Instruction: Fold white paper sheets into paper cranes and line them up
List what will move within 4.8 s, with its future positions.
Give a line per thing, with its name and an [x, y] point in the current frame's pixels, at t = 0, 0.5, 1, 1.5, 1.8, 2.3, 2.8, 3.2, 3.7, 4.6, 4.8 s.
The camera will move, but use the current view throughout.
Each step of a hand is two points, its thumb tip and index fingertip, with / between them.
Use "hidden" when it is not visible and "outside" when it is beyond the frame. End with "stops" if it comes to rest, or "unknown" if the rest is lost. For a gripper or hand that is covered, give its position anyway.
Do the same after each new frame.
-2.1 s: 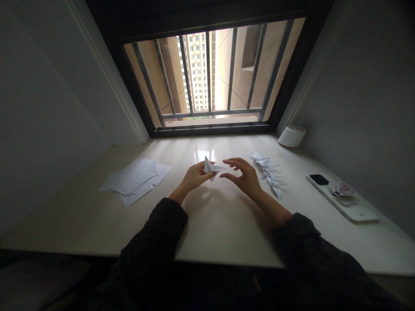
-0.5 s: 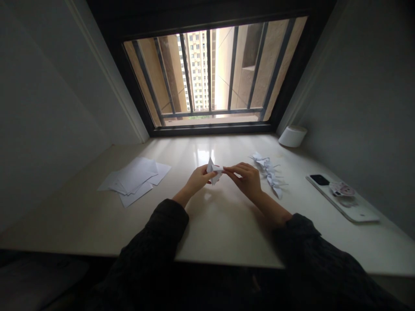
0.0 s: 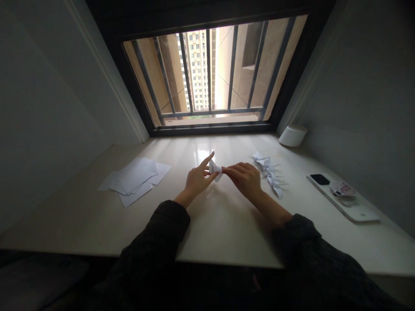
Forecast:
left hand: [219, 174]/[213, 156] [216, 171]/[217, 163] [214, 173]/[217, 159] [217, 175]/[222, 160] [217, 173]/[222, 160] [223, 182]/[224, 162] [218, 171]/[219, 161] [218, 173]/[217, 162] [220, 172]/[220, 162] [218, 171]/[219, 165] [216, 169]/[213, 157]

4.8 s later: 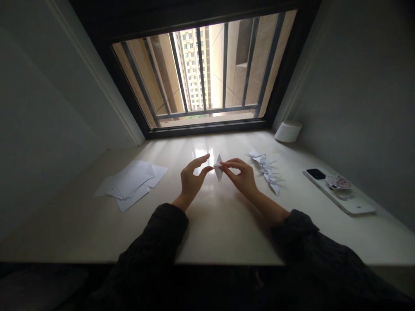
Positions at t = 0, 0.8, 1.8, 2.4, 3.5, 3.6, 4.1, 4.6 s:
left hand: [213, 168]/[209, 156] [216, 171]/[215, 167] [217, 173]/[217, 167] [215, 171]/[214, 165] [214, 171]/[213, 167] [213, 170]/[212, 167] [218, 171]/[213, 160] [220, 173]/[219, 170]
right hand: [222, 167]/[220, 162] [222, 170]/[220, 165] [219, 174]/[212, 167] [221, 171]/[220, 167] stops

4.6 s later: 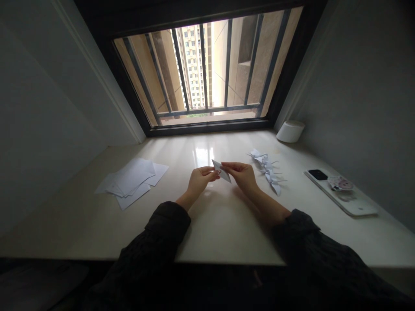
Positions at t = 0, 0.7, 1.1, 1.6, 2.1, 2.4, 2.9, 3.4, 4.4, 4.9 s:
partly folded white paper crane: [222, 171] [219, 174] [217, 172] [218, 173] [217, 174] [217, 175] [217, 175] [214, 175] [217, 173] [215, 172]
left hand: [221, 171]/[219, 168] [218, 170]/[218, 170] [216, 168]/[217, 169] [217, 168]/[217, 169] [218, 168]/[219, 167] [217, 166]/[218, 168] [215, 165]/[216, 167] [210, 162]/[214, 166] stops
right hand: [222, 167]/[222, 164] [220, 170]/[219, 166] [219, 170]/[217, 171] [218, 171]/[217, 177] [217, 174]/[217, 179] [216, 175]/[220, 183] [216, 175]/[218, 181] [215, 175]/[218, 183] [216, 173]/[217, 179] [214, 176]/[215, 181]

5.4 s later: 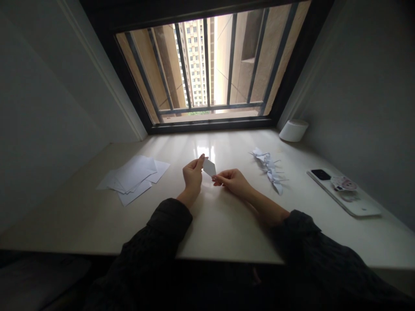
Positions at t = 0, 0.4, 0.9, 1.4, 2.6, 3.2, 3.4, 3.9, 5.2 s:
partly folded white paper crane: [209, 168] [213, 174] [220, 161] [220, 161] [221, 162] stops
left hand: [204, 155]/[208, 159] [212, 161]/[212, 166] [217, 165]/[214, 157] [218, 167]/[218, 160] [217, 168]/[218, 164] [216, 166]/[215, 163] [215, 166]/[214, 160] stops
right hand: [212, 177]/[213, 181] [216, 174]/[218, 169] [222, 166]/[222, 160] [221, 167]/[221, 159] [222, 166]/[221, 165] [223, 165]/[222, 165] [224, 164]/[223, 163] [224, 165]/[223, 164] [225, 164]/[226, 159]

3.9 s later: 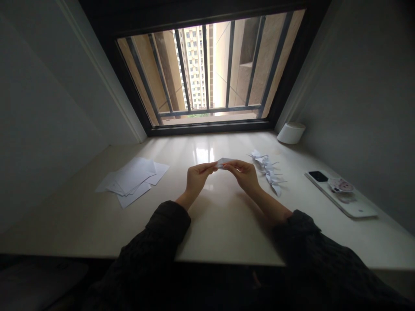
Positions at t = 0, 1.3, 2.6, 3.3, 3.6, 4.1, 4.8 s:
left hand: [217, 168]/[216, 161] [218, 167]/[216, 161] [220, 168]/[215, 158] [218, 168]/[217, 160] [219, 169]/[215, 156] [218, 166]/[219, 169] [218, 167]/[221, 170]
right hand: [224, 167]/[223, 165] [225, 165]/[226, 161] [224, 167]/[226, 160] [225, 166]/[226, 160] [228, 164]/[229, 158] stops

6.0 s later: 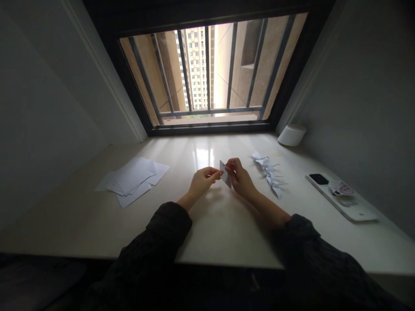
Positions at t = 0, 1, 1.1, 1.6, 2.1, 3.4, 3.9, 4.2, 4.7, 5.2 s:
partly folded white paper crane: [225, 174] [219, 169] [217, 167] [219, 168] [218, 168] [216, 165] stops
left hand: [223, 173]/[222, 175] [221, 173]/[221, 165] [219, 172]/[219, 165] [219, 173]/[219, 165] [221, 173]/[221, 166] [219, 171]/[217, 169] [217, 170]/[217, 167] stops

